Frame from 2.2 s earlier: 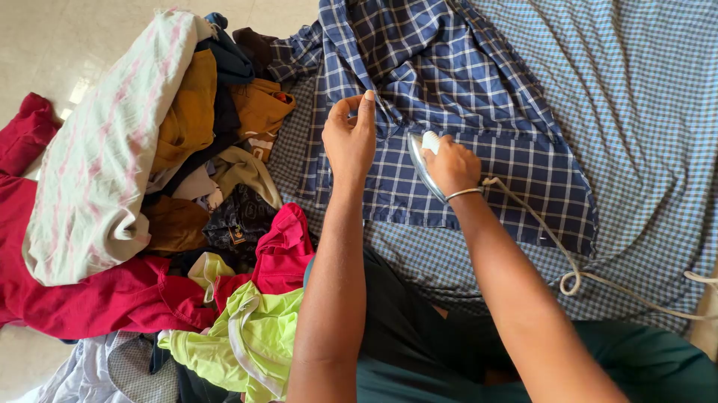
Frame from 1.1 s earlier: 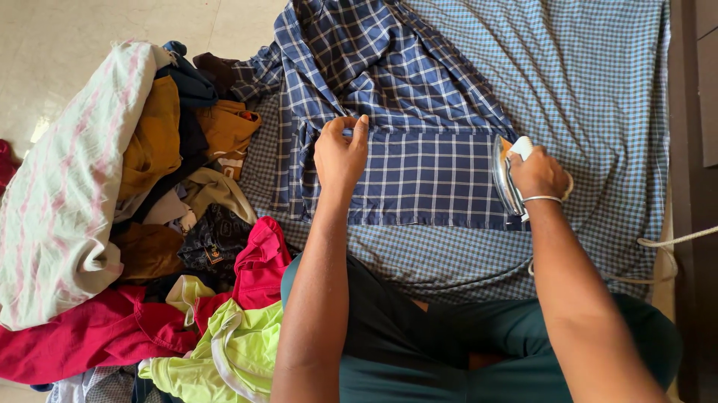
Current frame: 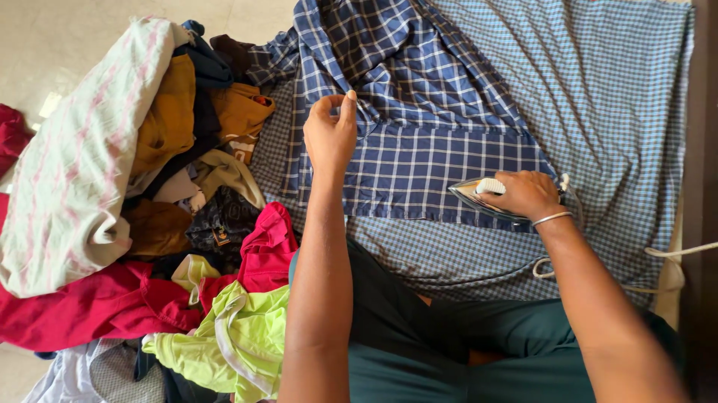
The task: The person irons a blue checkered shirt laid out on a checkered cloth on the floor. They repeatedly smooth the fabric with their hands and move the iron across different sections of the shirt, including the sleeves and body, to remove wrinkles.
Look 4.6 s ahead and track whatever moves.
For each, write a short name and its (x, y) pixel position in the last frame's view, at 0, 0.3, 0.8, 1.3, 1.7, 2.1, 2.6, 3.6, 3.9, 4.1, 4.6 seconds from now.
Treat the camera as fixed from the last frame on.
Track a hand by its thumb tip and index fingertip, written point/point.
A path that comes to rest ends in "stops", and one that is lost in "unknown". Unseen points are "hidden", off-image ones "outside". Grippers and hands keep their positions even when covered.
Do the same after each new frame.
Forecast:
white and silver corded iron: (497, 199) (461, 195) (388, 196) (366, 185) (378, 167) (388, 165) (364, 174) (345, 165) (354, 156) (374, 147) (394, 156)
navy blue checkered shirt: (415, 110) (415, 110) (415, 110) (415, 110) (415, 110) (405, 105) (405, 101) (401, 101) stops
left hand: (351, 94)/(343, 104) (329, 85)/(331, 95) (321, 82)/(324, 89) (311, 84)/(316, 96) (294, 120)/(291, 132) (302, 145)/(292, 155) (292, 164)/(287, 164) (281, 161)/(276, 162) (281, 162)/(277, 163) (282, 163)/(277, 163) (277, 152)/(259, 157)
right hand: (479, 198)/(500, 188) (443, 197)/(460, 185) (372, 198)/(387, 186) (346, 183)/(364, 171) (358, 160)/(378, 154) (372, 161)/(389, 151) (345, 175)/(364, 163) (324, 165)/(346, 154) (333, 150)/(356, 144) (356, 139)/(378, 134) (378, 150)/(398, 142)

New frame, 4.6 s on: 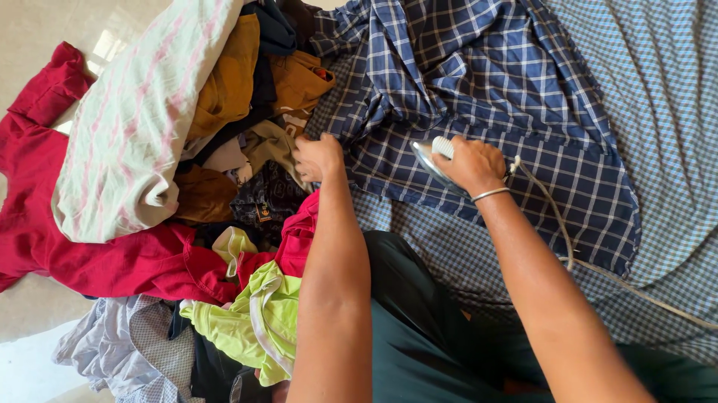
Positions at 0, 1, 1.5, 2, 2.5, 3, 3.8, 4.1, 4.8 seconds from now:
white and silver corded iron: (449, 163) (397, 187) (437, 174) (483, 178) (495, 217) (541, 246) (545, 248) (500, 231) (436, 212)
navy blue checkered shirt: (477, 114) (477, 119) (479, 118) (474, 124) (473, 128) stops
left hand: (325, 138)/(305, 139) (356, 133)/(340, 137) (357, 132)/(337, 138) (363, 126)/(342, 119) (362, 129)/(344, 121) (365, 133)/(345, 122) (370, 132)/(349, 121) stops
right hand: (433, 154)/(456, 149) (377, 183)/(399, 175) (420, 163)/(444, 162) (472, 166)/(496, 168) (476, 214)/(499, 209) (522, 247)/(546, 240) (528, 252)/(547, 238) (482, 235)/(501, 223) (420, 212)/(439, 202)

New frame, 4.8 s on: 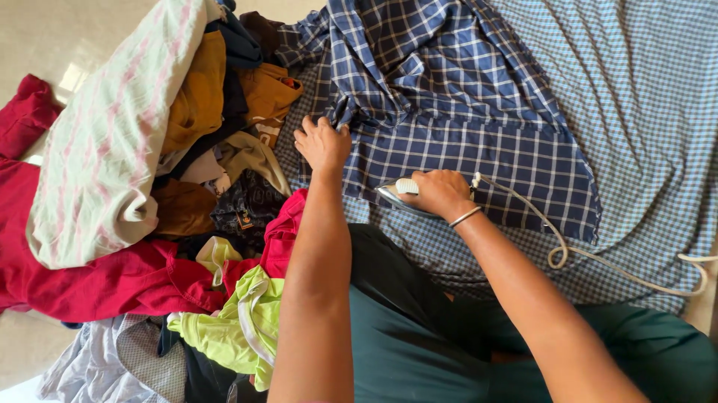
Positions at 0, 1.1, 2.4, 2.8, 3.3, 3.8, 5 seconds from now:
white and silver corded iron: (416, 196) (609, 196) (683, 186) (686, 187) (690, 182) stops
navy blue checkered shirt: (436, 113) (438, 108) (441, 115) (445, 111) (435, 111) (442, 116) (444, 136)
left hand: (345, 127)/(325, 123) (344, 136)/(325, 129) (345, 142)/(323, 128) (348, 151)/(324, 142) (338, 157)/(305, 147) (333, 181)/(326, 186) (406, 132)/(383, 118)
right hand: (400, 196)/(417, 186) (606, 170)/(629, 186) (681, 194)/(694, 190) (676, 198)/(702, 195) (562, 192)/(586, 194) (595, 180)/(587, 197) (544, 192)/(569, 181)

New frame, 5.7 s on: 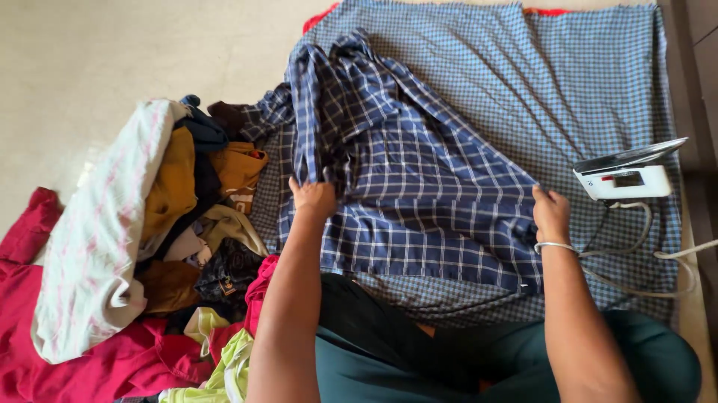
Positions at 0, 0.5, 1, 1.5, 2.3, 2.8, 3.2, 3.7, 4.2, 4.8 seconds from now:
navy blue checkered shirt: (395, 176) (379, 189) (377, 198) (364, 185) (391, 171) (385, 179) (398, 179) (392, 175) (399, 179) (403, 176)
left hand: (329, 203)/(327, 196) (319, 276)/(305, 267) (308, 250)/(284, 258) (311, 176)/(281, 169) (311, 149)/(290, 137) (341, 175)/(323, 155) (420, 246)/(408, 227) (400, 261)/(399, 255) (424, 269)/(418, 253) (421, 269)/(417, 253)
right hand: (533, 185)/(531, 200) (513, 255)/(524, 255) (483, 241)/(500, 246) (436, 155)/(448, 147) (522, 111)/(545, 106) (484, 233)/(501, 235) (521, 229)/(531, 237) (509, 254)/(525, 244) (499, 235)/(514, 231) (523, 220)/(535, 218)

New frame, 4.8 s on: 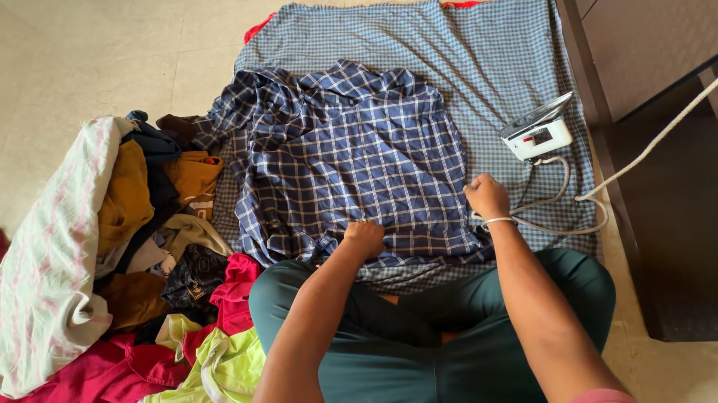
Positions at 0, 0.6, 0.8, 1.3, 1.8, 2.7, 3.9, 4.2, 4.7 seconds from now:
left hand: (383, 248)/(377, 236) (383, 247)/(378, 235) (383, 246)/(378, 235) (391, 235)/(382, 220) (395, 220)/(384, 201) (485, 291)/(479, 265) (450, 249)/(459, 230) (455, 262)/(457, 253) (475, 230)/(462, 223)
right hand: (466, 191)/(476, 188) (472, 181)/(480, 171) (460, 198)/(460, 181) (499, 213)/(511, 197) (561, 368)/(607, 340) outside (508, 223)/(507, 220) (525, 166)/(548, 161) (541, 135)/(554, 134)

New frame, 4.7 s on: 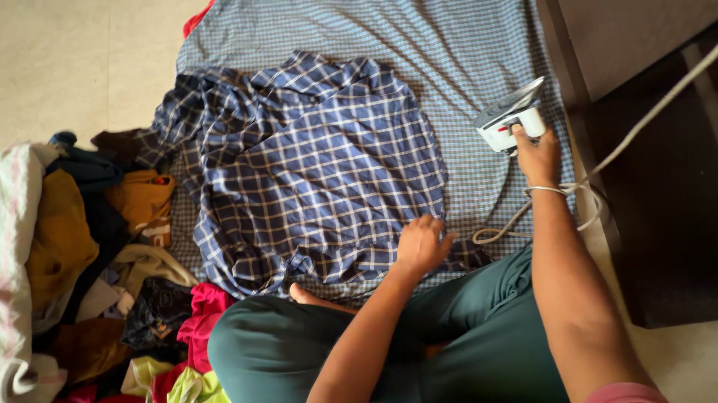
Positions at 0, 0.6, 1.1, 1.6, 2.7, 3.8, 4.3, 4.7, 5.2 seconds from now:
white and silver corded iron: (512, 120) (515, 111) (515, 115) (511, 119) (490, 138) (500, 151) (499, 151) (497, 152) (494, 157)
left hand: (453, 238)/(440, 230) (437, 194)/(432, 176) (431, 184)/(429, 179) (429, 209)/(423, 202) (412, 187)/(403, 184) (427, 214)/(427, 204) (423, 193)/(421, 184) (427, 189)/(422, 191) (435, 195)/(431, 195)
right hand: (514, 130)/(528, 127) (509, 124)/(522, 122) (506, 127)/(518, 126) (502, 128)/(515, 126) (481, 144)/(494, 138) (491, 148)/(504, 145) (490, 148)/(504, 147) (488, 148)/(501, 146) (485, 152)/(499, 152)

